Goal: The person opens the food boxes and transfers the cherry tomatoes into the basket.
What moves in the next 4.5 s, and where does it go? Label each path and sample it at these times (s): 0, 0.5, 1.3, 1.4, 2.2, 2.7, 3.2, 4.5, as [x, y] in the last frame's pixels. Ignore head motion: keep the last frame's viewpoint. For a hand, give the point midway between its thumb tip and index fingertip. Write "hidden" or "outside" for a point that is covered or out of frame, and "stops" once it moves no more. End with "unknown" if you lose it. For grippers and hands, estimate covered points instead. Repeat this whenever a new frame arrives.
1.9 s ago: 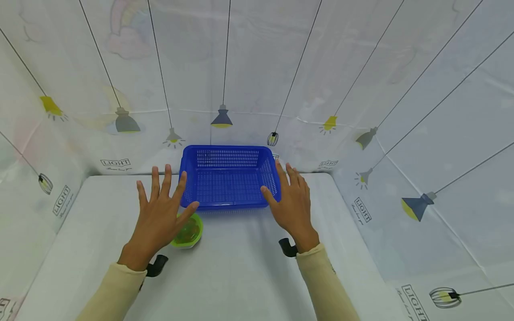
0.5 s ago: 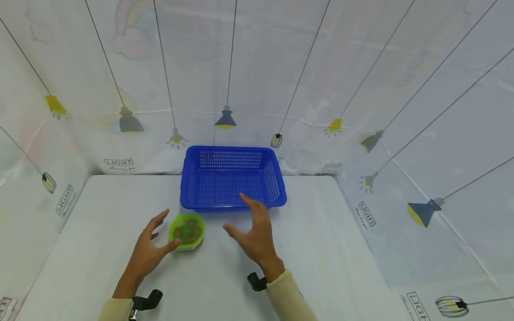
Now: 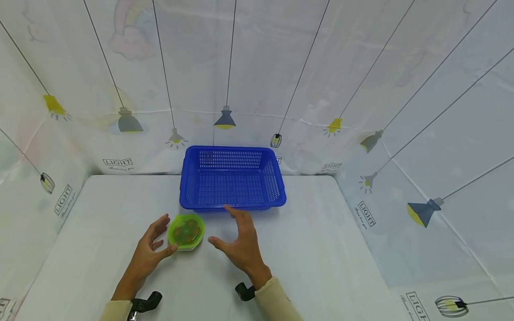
round green lid: [186, 231] [186, 231] [186, 231] [186, 231] [186, 231] [193, 230] [208, 230] [227, 232]
right hand: [224, 221] [211, 230] [198, 232] [197, 233] [198, 234] [205, 233] [218, 234] [238, 234]

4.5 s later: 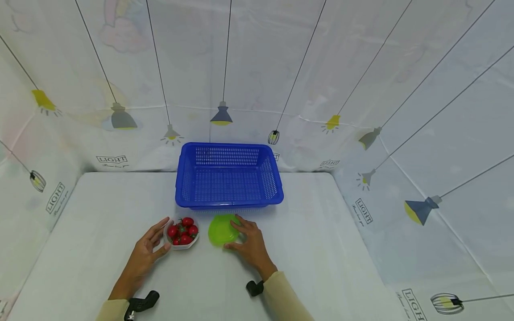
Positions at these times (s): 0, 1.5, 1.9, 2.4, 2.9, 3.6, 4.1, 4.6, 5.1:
right hand: [235, 232] [216, 227] [204, 228] [198, 230] [198, 230] [201, 230] [196, 227] [189, 227] [189, 228]

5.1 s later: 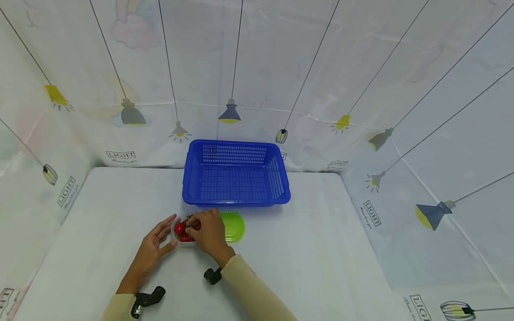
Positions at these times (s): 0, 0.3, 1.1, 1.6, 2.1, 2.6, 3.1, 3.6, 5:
red cherry tomato: [190, 226] [190, 224] [189, 215] [199, 196] [207, 182] [208, 174] [204, 173] [204, 176] [201, 183]
right hand: [195, 225] [196, 225] [204, 210] [214, 190] [219, 176] [219, 167] [213, 166] [212, 169] [211, 174]

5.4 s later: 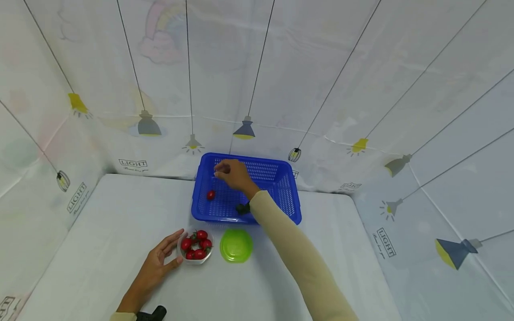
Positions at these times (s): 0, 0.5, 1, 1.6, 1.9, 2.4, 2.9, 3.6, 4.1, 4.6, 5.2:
red cherry tomato: [186, 243] [186, 243] [186, 243] [186, 243] [186, 243] [186, 243] [187, 241] [193, 232] [204, 213] [217, 195] [220, 188]
right hand: [223, 172] [215, 187] [205, 219] [197, 237] [196, 238] [193, 240] [194, 238] [201, 231] [211, 212] [224, 193] [227, 187]

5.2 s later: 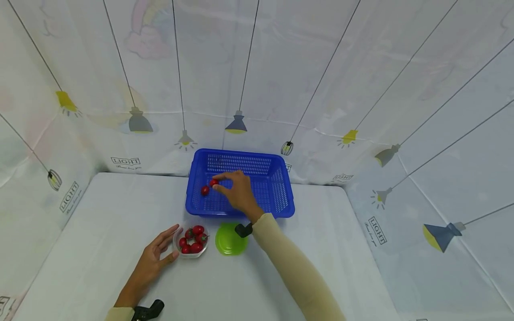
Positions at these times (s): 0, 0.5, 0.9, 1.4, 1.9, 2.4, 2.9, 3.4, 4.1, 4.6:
red cherry tomato: [214, 183] [212, 184] [210, 184] [211, 187] [212, 189] [212, 190] [214, 194] stops
right hand: [220, 182] [219, 183] [217, 183] [218, 186] [219, 189] [220, 190] [219, 190] [215, 178] [213, 188] [211, 217]

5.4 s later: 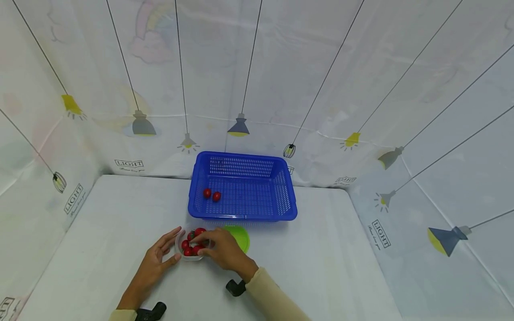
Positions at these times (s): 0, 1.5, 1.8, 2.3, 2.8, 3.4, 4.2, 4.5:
red cherry tomato: [198, 249] [195, 239] [197, 232] [205, 215] [216, 194] [222, 182] stops
right hand: [203, 246] [202, 236] [204, 229] [212, 213] [224, 193] [229, 180] stops

